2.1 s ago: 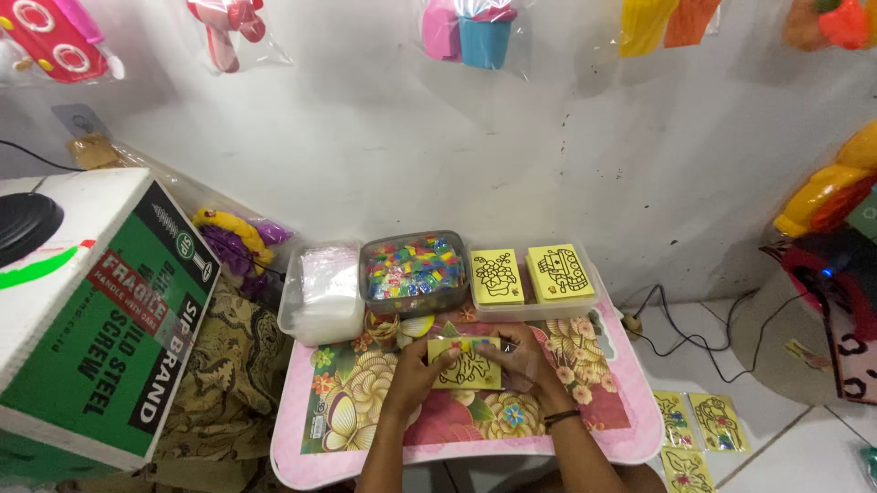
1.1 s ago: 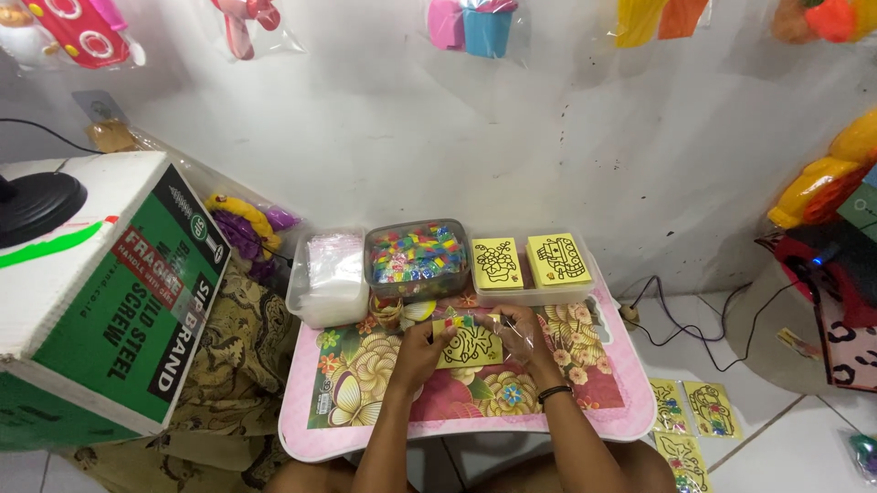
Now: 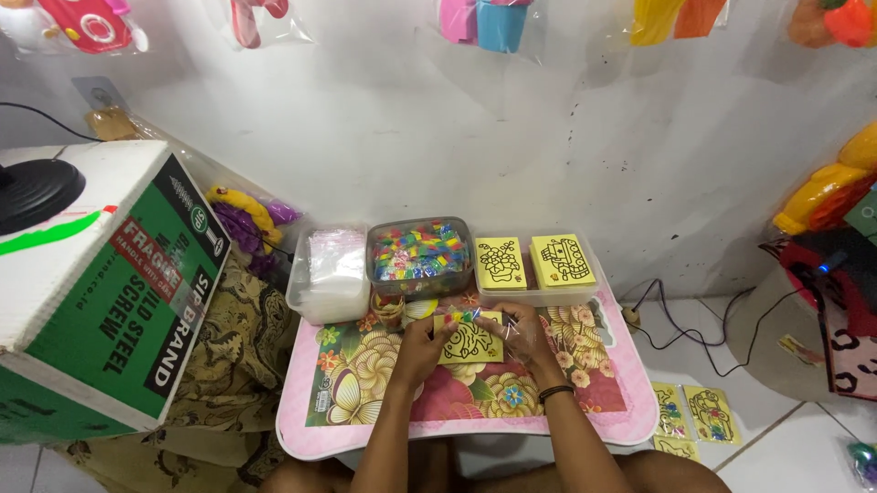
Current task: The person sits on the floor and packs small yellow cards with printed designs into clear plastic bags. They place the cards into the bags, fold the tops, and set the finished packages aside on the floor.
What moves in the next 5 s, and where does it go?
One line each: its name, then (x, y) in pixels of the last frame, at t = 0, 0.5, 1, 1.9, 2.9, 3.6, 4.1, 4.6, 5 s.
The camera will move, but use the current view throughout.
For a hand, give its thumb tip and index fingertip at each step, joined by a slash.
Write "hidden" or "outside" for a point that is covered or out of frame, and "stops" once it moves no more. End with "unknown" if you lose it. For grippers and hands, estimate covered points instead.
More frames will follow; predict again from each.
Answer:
left hand: (463, 320)/(464, 334) (466, 321)/(466, 332) (467, 324)/(466, 329) (462, 320)/(464, 327) (461, 323)/(464, 323) (459, 321)/(463, 331) (450, 318)/(457, 322) (452, 318)/(456, 322) (440, 320)/(445, 303)
right hand: (472, 323)/(481, 325) (471, 320)/(474, 316) (472, 318)/(477, 316) (474, 318)/(482, 323) (474, 314)/(485, 321) (471, 317)/(487, 323) (523, 304)/(507, 303) (444, 271)/(435, 265) (410, 315)/(388, 303)

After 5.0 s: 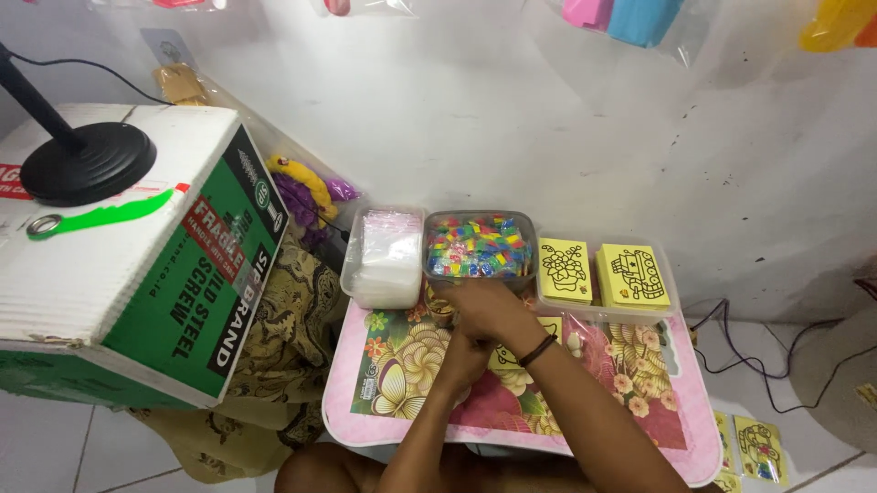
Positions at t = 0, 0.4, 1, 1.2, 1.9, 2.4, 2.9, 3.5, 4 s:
left hand: (501, 332)/(508, 314) (503, 335)/(507, 313) (496, 337)/(509, 321) (495, 337)/(507, 325) (496, 325)/(504, 329) (504, 324)/(511, 337) (501, 324)/(510, 331) stops
right hand: (468, 319)/(444, 302) (458, 316)/(452, 311) (455, 311)/(451, 310) (454, 305)/(449, 304) (649, 300)/(646, 303) (620, 336)/(617, 335) (623, 330)/(617, 331) (616, 332)/(611, 332) (616, 331)/(610, 333)

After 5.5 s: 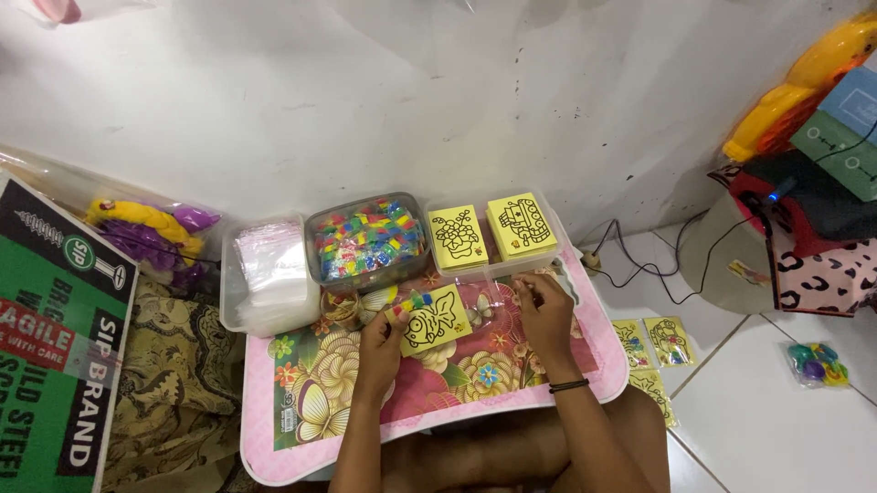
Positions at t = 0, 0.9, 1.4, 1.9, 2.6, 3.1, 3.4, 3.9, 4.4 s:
right hand: (518, 281)/(512, 279) (515, 287)/(514, 284) (532, 287)/(527, 270) (520, 281)/(518, 277) (511, 290)/(524, 267) (513, 287)/(526, 275) (500, 291)/(510, 282) (487, 301)/(489, 296) (475, 315)/(477, 308)

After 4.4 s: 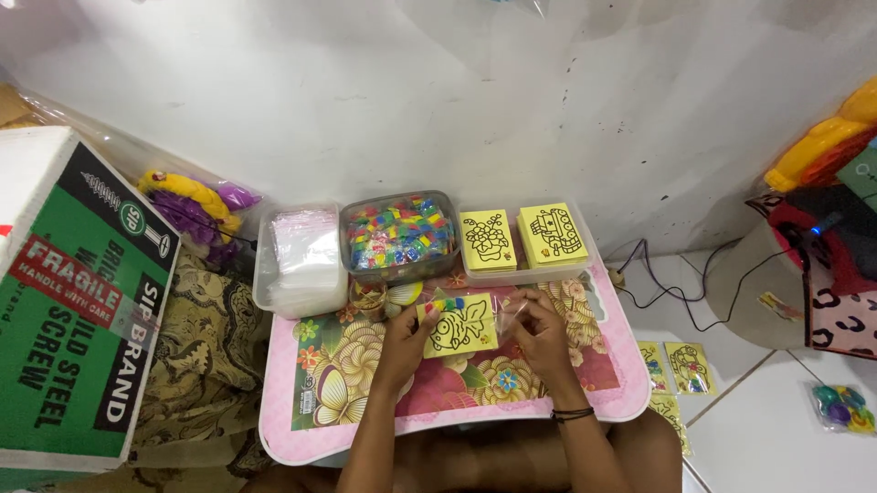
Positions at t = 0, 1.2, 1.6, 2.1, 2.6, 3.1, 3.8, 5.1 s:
left hand: (440, 309)/(452, 312) (455, 330)/(449, 310) (452, 325)/(442, 300) (448, 319)/(442, 299) (445, 320)/(445, 299) (455, 327)/(452, 306) stops
right hand: (501, 321)/(503, 313) (495, 329)/(496, 322) (498, 327)/(486, 322) (479, 335)/(466, 313) (501, 326)/(500, 328) (470, 356)/(460, 316) (484, 342)/(471, 318) (487, 342)/(489, 301)

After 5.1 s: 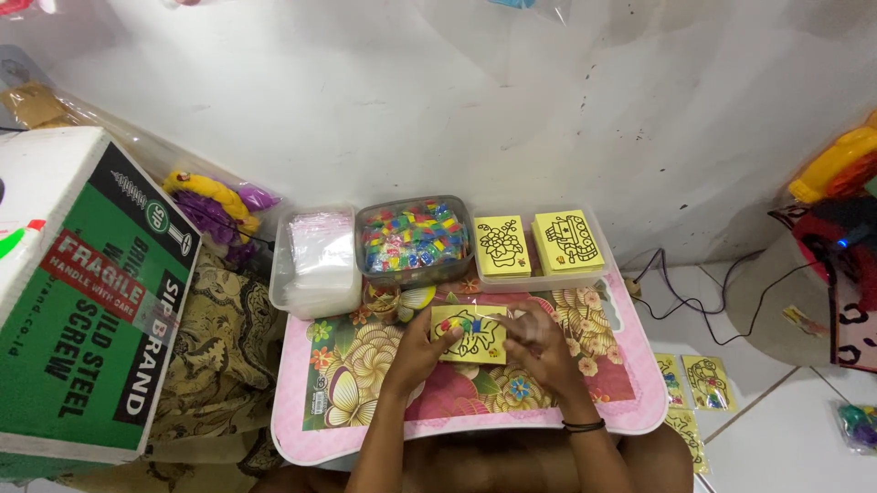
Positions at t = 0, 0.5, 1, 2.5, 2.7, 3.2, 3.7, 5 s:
yellow fish card with colorful packets in a clear plastic bag: (469, 334) (465, 334) (470, 336) (478, 334) (476, 333) (476, 333) (467, 323) (479, 315)
right hand: (501, 348)/(503, 307) (522, 331)/(513, 324) (505, 334)/(505, 328) (510, 327)/(510, 327) (508, 327)/(508, 327) (506, 329)/(506, 327) (550, 313)/(518, 325) (501, 329)/(505, 301)

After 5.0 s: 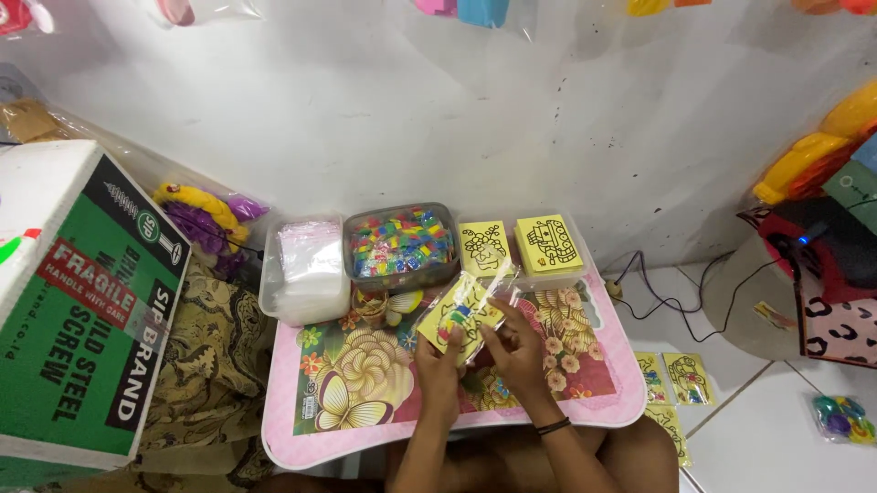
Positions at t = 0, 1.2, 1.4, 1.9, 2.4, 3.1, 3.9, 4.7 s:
yellow fish card with colorful packets in a clear plastic bag: (460, 316) (472, 342) (471, 344) (471, 349) (474, 350) (473, 342) (488, 331) (738, 391)
left hand: (459, 326)/(449, 323) (443, 317)/(424, 286) (444, 317)/(437, 297) (446, 320)/(446, 313) (446, 321)/(445, 311) (447, 320)/(447, 328) (438, 315)/(446, 318) (430, 334)/(429, 335)
right hand: (482, 329)/(485, 302) (494, 329)/(486, 304) (495, 332)/(489, 304) (491, 331)/(491, 314) (496, 325)/(494, 319) (497, 327)/(502, 299) (509, 317)/(522, 296) (770, 392)/(778, 391)

